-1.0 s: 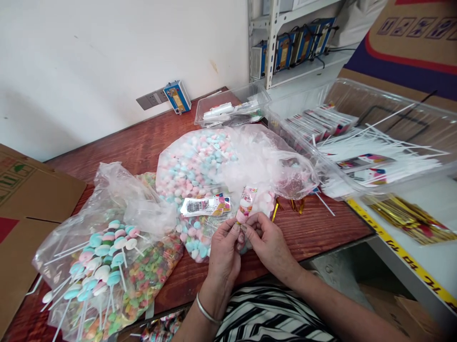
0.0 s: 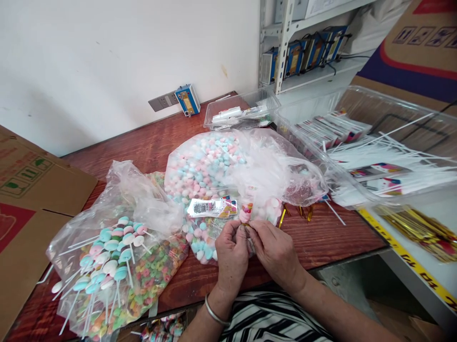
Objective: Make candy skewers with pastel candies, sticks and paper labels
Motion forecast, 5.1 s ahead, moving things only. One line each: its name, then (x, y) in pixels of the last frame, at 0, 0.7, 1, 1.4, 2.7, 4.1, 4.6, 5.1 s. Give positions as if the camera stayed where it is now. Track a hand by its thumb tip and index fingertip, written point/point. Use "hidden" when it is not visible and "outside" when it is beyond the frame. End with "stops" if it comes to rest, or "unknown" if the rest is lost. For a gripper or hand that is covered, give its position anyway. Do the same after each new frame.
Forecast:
wrapped pastel candy skewer: (246, 215) (262, 249) (228, 265) (215, 245) (199, 313) hidden hidden hidden
left hand: (245, 226)/(247, 227) (232, 238)/(237, 231) (192, 281)/(220, 258) (209, 242)/(228, 241) (211, 299)/(208, 257) unknown
right hand: (250, 231)/(247, 227) (243, 241)/(251, 245) (243, 236)/(234, 236) (229, 256)/(220, 262) (189, 276)/(199, 278) (225, 200)/(223, 196) (222, 198)/(215, 198) (229, 205)/(240, 216)

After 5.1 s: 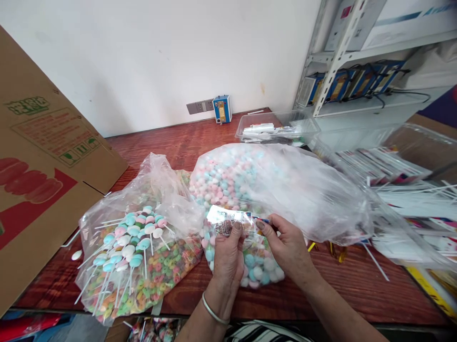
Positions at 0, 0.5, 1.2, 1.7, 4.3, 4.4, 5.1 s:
clear printed candy wrapper: (238, 226) (237, 227) (236, 233) (233, 233) hidden hidden (195, 241)
pastel candy skewer with blue bottom candy: hidden hidden hidden hidden (145, 198) (138, 192) (246, 240)
left hand: (239, 221)/(236, 222) (229, 220)/(229, 223) (237, 226)/(233, 229) (233, 226)/(232, 226) unknown
right hand: (259, 222)/(268, 236) (264, 224)/(262, 235) (254, 231)/(244, 234) (241, 246)/(242, 239) (166, 193)/(163, 197) (167, 189)/(166, 194) (288, 260)/(279, 256)

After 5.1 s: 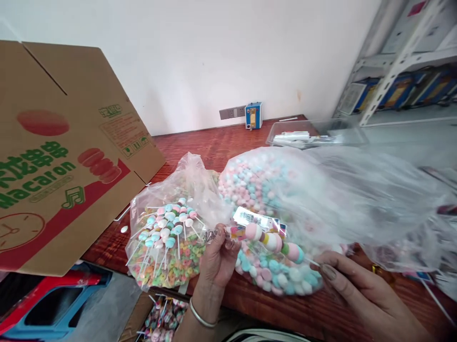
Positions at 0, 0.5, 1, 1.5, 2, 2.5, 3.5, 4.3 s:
clear printed candy wrapper: (227, 234) (243, 242) (251, 245) (257, 235) (253, 238) (257, 232) (267, 232) (266, 233)
pastel candy skewer with blue bottom candy: (275, 243) (294, 265) (290, 284) (289, 267) (285, 266) (285, 263) (282, 249) (282, 252)
left hand: (222, 228)/(223, 231) (250, 236)/(248, 239) (259, 236)/(256, 239) (261, 225)/(259, 226) (258, 224)/(257, 225) (262, 224)/(261, 224) (269, 222)/(274, 229) (264, 220)/(271, 228)
right hand: (322, 271)/(311, 266) (361, 300)/(346, 290) (335, 313)/(330, 331) (323, 313)/(317, 315) (319, 303)/(313, 300) (316, 288)/(310, 305) (306, 286)/(299, 280) (304, 274)/(299, 293)

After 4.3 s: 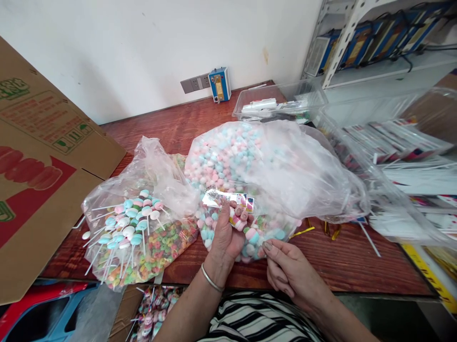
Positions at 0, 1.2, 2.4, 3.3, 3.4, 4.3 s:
clear printed candy wrapper: (228, 211) (229, 209) (228, 201) stops
pastel candy skewer with blue bottom candy: (244, 226) (242, 220) (240, 217) (244, 215) (246, 212) (243, 215)
left hand: (226, 199)/(234, 205) (225, 197)/(233, 205) (234, 197)/(242, 201) (237, 195)/(245, 202) (242, 197)/(249, 203) (235, 187)/(239, 196)
right hand: (263, 242)/(261, 259) (254, 243)/(253, 247) (257, 241)/(253, 244) (261, 239)/(255, 236) (262, 234)/(257, 239) (260, 240)/(258, 244)

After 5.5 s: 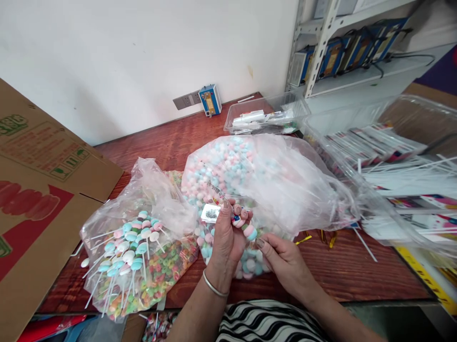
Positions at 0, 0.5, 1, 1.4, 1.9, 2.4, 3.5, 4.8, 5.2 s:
clear printed candy wrapper: (230, 211) (228, 198) (232, 201) (232, 202) (230, 199) (228, 204) (231, 199) (239, 203) (249, 206)
pastel candy skewer with blue bottom candy: (241, 223) (241, 211) (242, 215) (243, 214) (241, 211) (238, 213) (240, 209) (243, 212) (250, 216)
left hand: (227, 201)/(232, 202) (225, 196)/(234, 196) (225, 194)/(242, 197) (232, 194)/(240, 193) (225, 195)/(236, 190) (223, 186)/(231, 192) (233, 189)/(237, 188) (240, 188)/(244, 188) (252, 199)/(258, 200)
right hand: (259, 241)/(258, 255) (262, 228)/(258, 240) (262, 231)/(259, 243) (264, 234)/(260, 235) (262, 233)/(260, 241) (259, 242)/(255, 245) (261, 231)/(258, 236) (260, 230)/(255, 236) (261, 222)/(255, 220)

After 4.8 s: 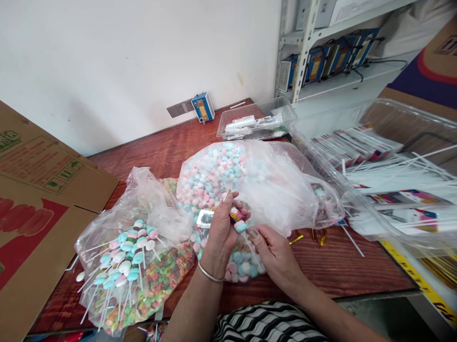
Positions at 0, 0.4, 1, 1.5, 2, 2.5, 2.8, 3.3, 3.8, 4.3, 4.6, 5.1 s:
clear printed candy wrapper: (231, 207) (241, 209) (225, 207) (220, 212) (225, 213) (222, 207) (225, 207) (224, 211) (226, 210) (228, 208) (226, 212) (229, 214)
pastel candy skewer with blue bottom candy: (235, 216) (242, 220) (230, 212) (226, 218) (230, 219) (229, 218) (231, 214) (229, 216) (230, 214) (232, 213) (230, 218) (232, 217)
left hand: (231, 193)/(236, 193) (242, 203)/(249, 204) (241, 216)/(237, 209) (221, 197)/(221, 197) (221, 202)/(233, 201) (225, 198)/(226, 196) (231, 199)/(232, 202) (221, 194)/(223, 195) (217, 192)/(221, 190) (225, 194)/(228, 193) (208, 191)/(223, 194) (214, 189)/(221, 186)
right hand: (252, 233)/(247, 239) (252, 225)/(247, 223) (249, 232)/(242, 224) (250, 241)/(247, 236) (249, 235)/(250, 249) (248, 232)/(247, 246) (246, 234)/(248, 243) (249, 235)/(250, 248) (250, 233)/(252, 248) (253, 236)/(253, 244) (255, 233)/(255, 249) (253, 235)/(251, 250)

